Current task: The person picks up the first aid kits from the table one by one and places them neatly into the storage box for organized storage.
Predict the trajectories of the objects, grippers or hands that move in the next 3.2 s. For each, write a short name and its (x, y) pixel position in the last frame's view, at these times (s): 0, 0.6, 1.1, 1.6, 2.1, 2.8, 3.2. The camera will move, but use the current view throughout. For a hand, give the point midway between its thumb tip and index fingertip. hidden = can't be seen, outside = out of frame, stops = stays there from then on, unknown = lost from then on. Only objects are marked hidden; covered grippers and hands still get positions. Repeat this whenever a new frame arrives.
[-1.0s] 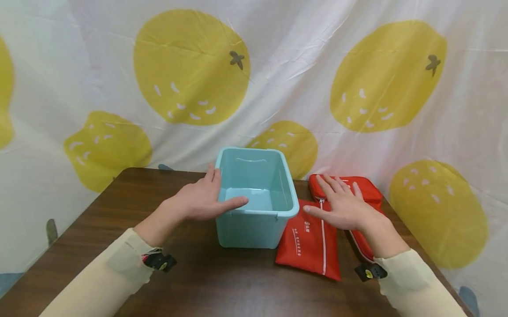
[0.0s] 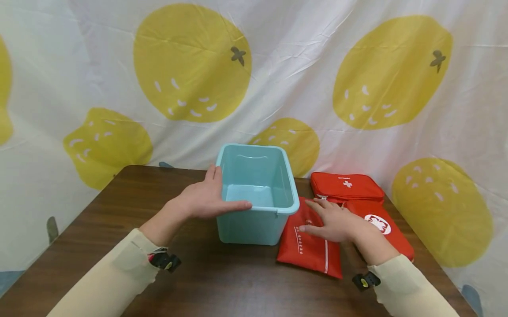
flat red zippered pouch: (311, 238) (310, 236) (311, 238) (314, 242) (315, 245) (316, 253) (316, 253)
right hand: (303, 212) (297, 229) (298, 231) (300, 235) (301, 239) (303, 237) (320, 218)

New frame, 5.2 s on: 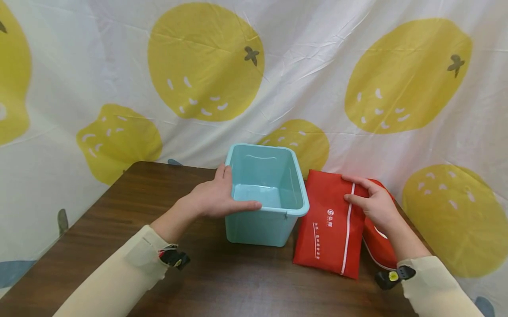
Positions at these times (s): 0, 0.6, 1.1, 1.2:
flat red zippered pouch: (331, 224) (341, 199) (355, 189) (359, 185)
right hand: (341, 183) (352, 170) (366, 158) (371, 155)

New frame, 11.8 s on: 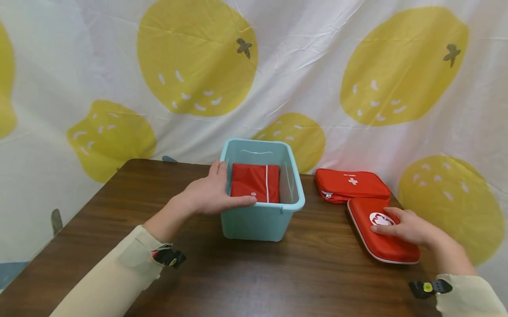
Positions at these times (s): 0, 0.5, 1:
red hard first aid case with round white emblem: (383, 228) (377, 228) (363, 229)
right hand: (375, 213) (370, 215) (356, 219)

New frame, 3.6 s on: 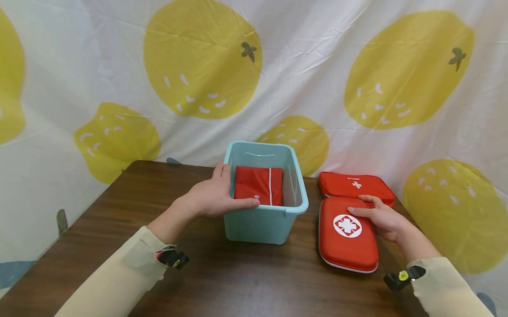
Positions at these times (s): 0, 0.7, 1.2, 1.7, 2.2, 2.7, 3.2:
red hard first aid case with round white emblem: (348, 231) (351, 225) (348, 213) (346, 202) (352, 183) (349, 169) hidden
right hand: (347, 202) (349, 187) (351, 177) (352, 166) (361, 147) (361, 133) unknown

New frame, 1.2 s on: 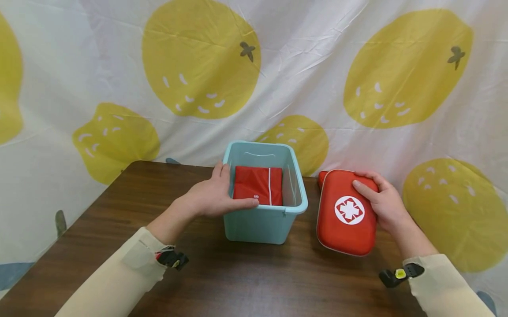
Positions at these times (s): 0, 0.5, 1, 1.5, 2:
red hard first aid case with round white emblem: (348, 212) (346, 202) (351, 182) (348, 169) hidden
right hand: (351, 177) (351, 165) (360, 146) (360, 132) unknown

